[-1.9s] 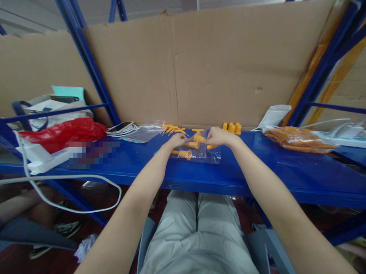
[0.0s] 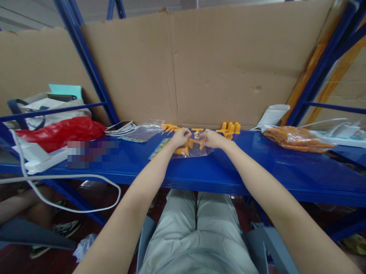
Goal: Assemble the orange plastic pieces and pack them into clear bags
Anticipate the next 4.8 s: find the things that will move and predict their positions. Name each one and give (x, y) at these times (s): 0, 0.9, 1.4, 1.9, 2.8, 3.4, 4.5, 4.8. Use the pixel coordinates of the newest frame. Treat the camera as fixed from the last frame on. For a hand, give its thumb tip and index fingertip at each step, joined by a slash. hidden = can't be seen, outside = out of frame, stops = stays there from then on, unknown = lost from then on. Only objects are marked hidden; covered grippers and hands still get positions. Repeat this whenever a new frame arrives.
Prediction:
right hand: (201, 143)/(197, 139) (193, 148)/(191, 138) (194, 143)/(194, 143) (191, 147)/(192, 145) (186, 152)/(187, 151) (190, 150)/(188, 153) (190, 152)/(185, 152) (191, 150)/(188, 151)

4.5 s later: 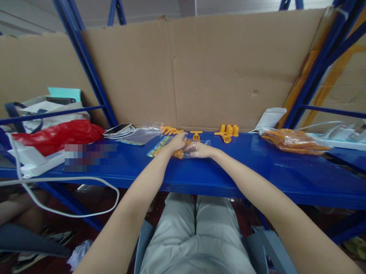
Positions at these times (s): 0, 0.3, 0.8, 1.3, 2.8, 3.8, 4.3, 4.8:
orange plastic toy horn: (224, 137) (224, 137) (224, 137) (223, 136) (225, 139) (225, 139) (225, 139) (216, 141)
right hand: (189, 154)/(184, 155) (190, 153)/(187, 153) (198, 151)/(189, 151) (220, 137)/(219, 139) (198, 148)/(200, 150) (199, 148)/(196, 143) (199, 145)/(195, 142) (221, 140)/(219, 136)

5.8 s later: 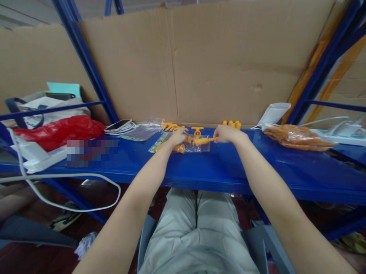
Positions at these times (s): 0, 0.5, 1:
orange plastic toy horn: (204, 141) (195, 143) hidden
left hand: (183, 137)/(189, 131) (177, 132)/(180, 131) (176, 132)/(180, 133)
right hand: (217, 142)/(213, 140) (208, 148)/(205, 149) unknown

